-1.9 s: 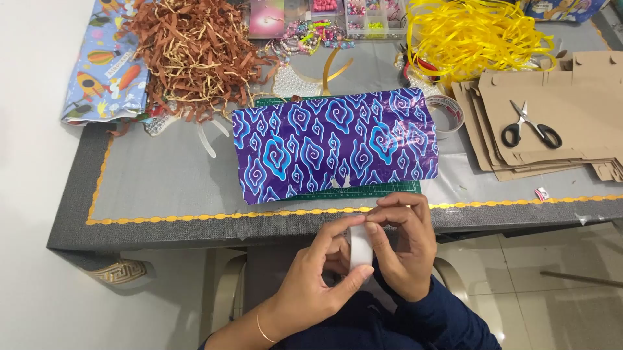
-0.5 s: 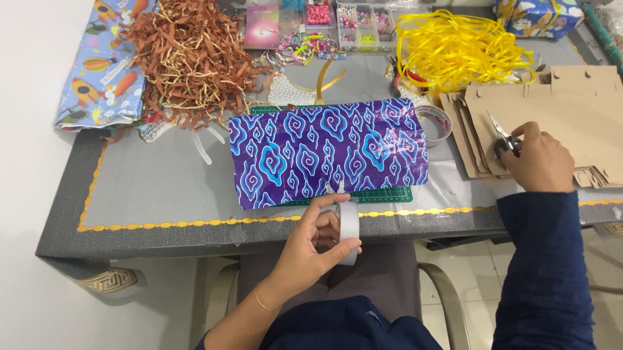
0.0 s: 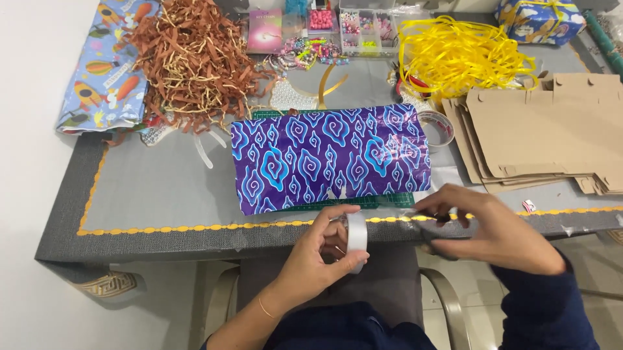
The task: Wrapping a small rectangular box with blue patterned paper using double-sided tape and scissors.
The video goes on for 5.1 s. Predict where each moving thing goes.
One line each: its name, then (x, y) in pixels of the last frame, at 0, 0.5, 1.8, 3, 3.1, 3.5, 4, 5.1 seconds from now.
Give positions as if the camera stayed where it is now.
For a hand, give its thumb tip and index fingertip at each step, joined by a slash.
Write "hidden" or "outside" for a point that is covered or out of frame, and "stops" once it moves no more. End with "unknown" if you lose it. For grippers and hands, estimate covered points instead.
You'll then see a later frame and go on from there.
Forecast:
box wrapped in purple-blue patterned paper: (331, 158) (331, 158) (331, 158) (331, 158) (331, 158) (331, 158) (331, 158) (335, 145)
roll of clear tape: (352, 241) (355, 243) (353, 241) (505, 152) stops
black-handled scissors: (428, 224) (406, 231) (512, 154) (504, 154) stops
left hand: (366, 258)/(359, 211) (368, 258)/(360, 210) (357, 263)/(333, 196) (357, 261)/(362, 215) (357, 261)/(362, 215) (348, 253)/(332, 202) (316, 228)/(304, 208) (335, 129)/(312, 132)
right hand: (432, 245)/(412, 212) (417, 245)/(396, 221) (513, 160)/(517, 160) (383, 206)/(375, 197) (377, 211)/(371, 202) (377, 204)/(379, 203) (351, 192)/(326, 195) (357, 175)/(369, 151)

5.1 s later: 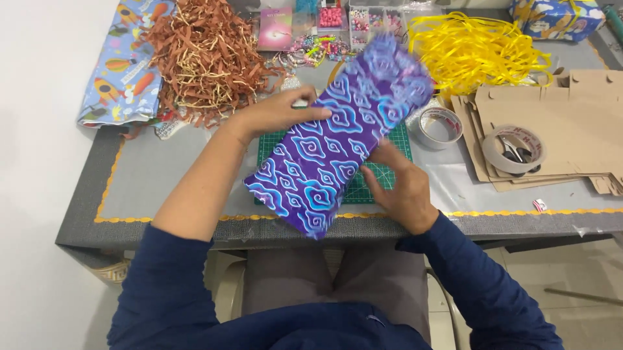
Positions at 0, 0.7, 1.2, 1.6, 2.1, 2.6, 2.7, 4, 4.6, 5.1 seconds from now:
box wrapped in purple-blue patterned paper: (339, 138) (362, 159) (357, 169) (352, 165) (354, 160) (353, 160) (353, 160) (356, 164) (357, 170) (338, 167)
left hand: (339, 122)/(317, 126) (343, 220)/(331, 213) (338, 151)/(322, 144) (332, 135)/(322, 133) (355, 174)/(364, 150) (344, 171)/(366, 151) (344, 171)/(366, 151) (337, 172)/(368, 153) (348, 200)/(320, 168) (315, 217)/(355, 183)
right hand: (362, 169)/(374, 145) (375, 189)/(359, 116) (374, 166)/(362, 93) (367, 140)/(363, 77) (368, 136)/(368, 82) (354, 129)/(350, 127) (353, 130)/(350, 127) (357, 129)/(352, 124) (380, 158)/(372, 143) (359, 240)/(341, 211)

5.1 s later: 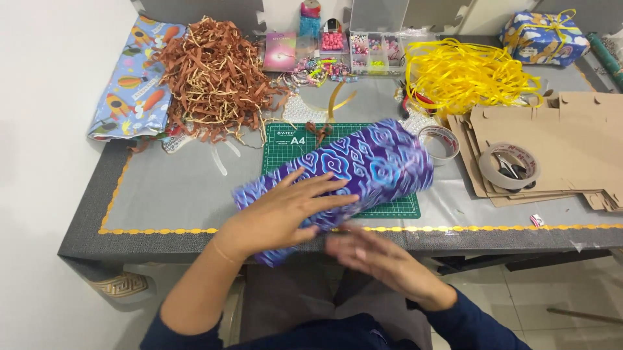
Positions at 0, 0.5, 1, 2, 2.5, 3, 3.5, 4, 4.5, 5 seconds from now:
box wrapped in purple-blue patterned paper: (338, 183) (325, 179) (324, 180) (328, 177) (328, 177) (324, 174) (337, 150) (334, 158) stops
left hand: (315, 231)/(355, 198) (299, 217)/(291, 184) (322, 203)/(330, 196) (484, 312)/(485, 319) (313, 235)/(304, 239) (316, 218)/(304, 199) (306, 179)/(305, 164) (289, 191)/(308, 159) (313, 212)/(317, 169) (323, 204)/(343, 188)
right hand: (358, 255)/(341, 226) (413, 215)/(429, 194) (337, 198)/(333, 196) unknown

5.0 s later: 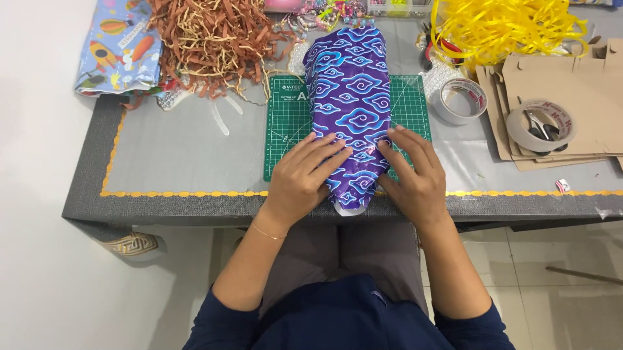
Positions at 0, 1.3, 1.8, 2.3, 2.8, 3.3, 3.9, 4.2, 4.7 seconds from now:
box wrapped in purple-blue patterned paper: (349, 117) (358, 115) (322, 86) (269, 59) (165, 27) (167, 23) (319, 58) (341, 91) (341, 87)
left hand: (333, 167)/(355, 150) (322, 169)/(337, 161) (322, 186)/(330, 164) (285, 144)/(293, 132) (198, 141)/(166, 83) (157, 28)/(163, 64) (269, 104)/(278, 59) (332, 176)/(339, 137) (349, 169)/(354, 152)
right hand: (371, 162)/(378, 142) (409, 185)/(397, 158) unknown

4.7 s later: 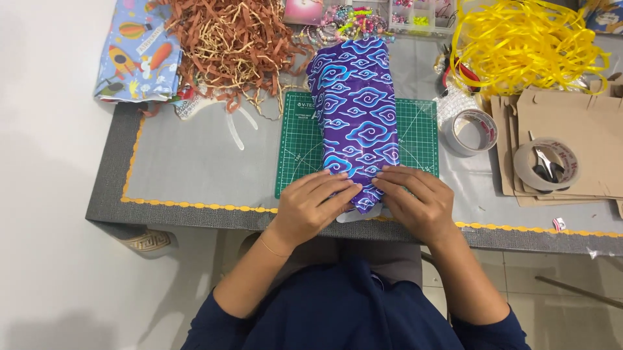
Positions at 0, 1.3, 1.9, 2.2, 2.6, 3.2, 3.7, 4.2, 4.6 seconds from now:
left hand: (356, 200)/(363, 186) (340, 188)/(351, 186) (349, 187)/(351, 189) (347, 180)/(354, 182) (341, 182)/(357, 178) (350, 181)/(357, 177) (345, 183)/(347, 185) (338, 180)/(344, 183) (347, 164)/(354, 165)
right hand: (381, 182)/(372, 182) (374, 190)/(364, 184) (380, 199)/(371, 199) (374, 207)/(389, 204) (378, 206)/(374, 201) (361, 217)/(362, 215) (381, 202)/(383, 191) (402, 194)/(388, 192) (385, 198)/(385, 194)

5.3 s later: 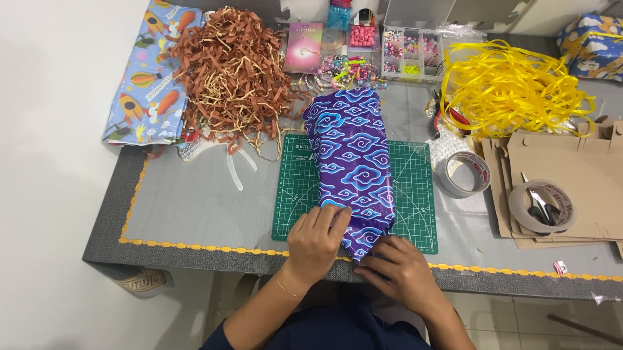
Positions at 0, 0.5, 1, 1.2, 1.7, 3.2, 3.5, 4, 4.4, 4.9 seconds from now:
left hand: (341, 207)/(346, 210) (338, 215)/(353, 204) (350, 245)/(340, 230) (335, 232)/(336, 234) (331, 226)/(333, 230) (345, 229)/(341, 230) (351, 234)/(343, 226) (346, 231)/(339, 224) (345, 232)/(336, 229) (345, 235)/(333, 233)
right hand: (354, 269)/(361, 264) (372, 286)/(373, 284) (394, 239)/(391, 238) (386, 241)/(386, 234) (379, 233)/(390, 221) (373, 234)/(386, 227) (376, 233)/(383, 228) (371, 233)/(377, 226) (466, 221)/(483, 216) outside

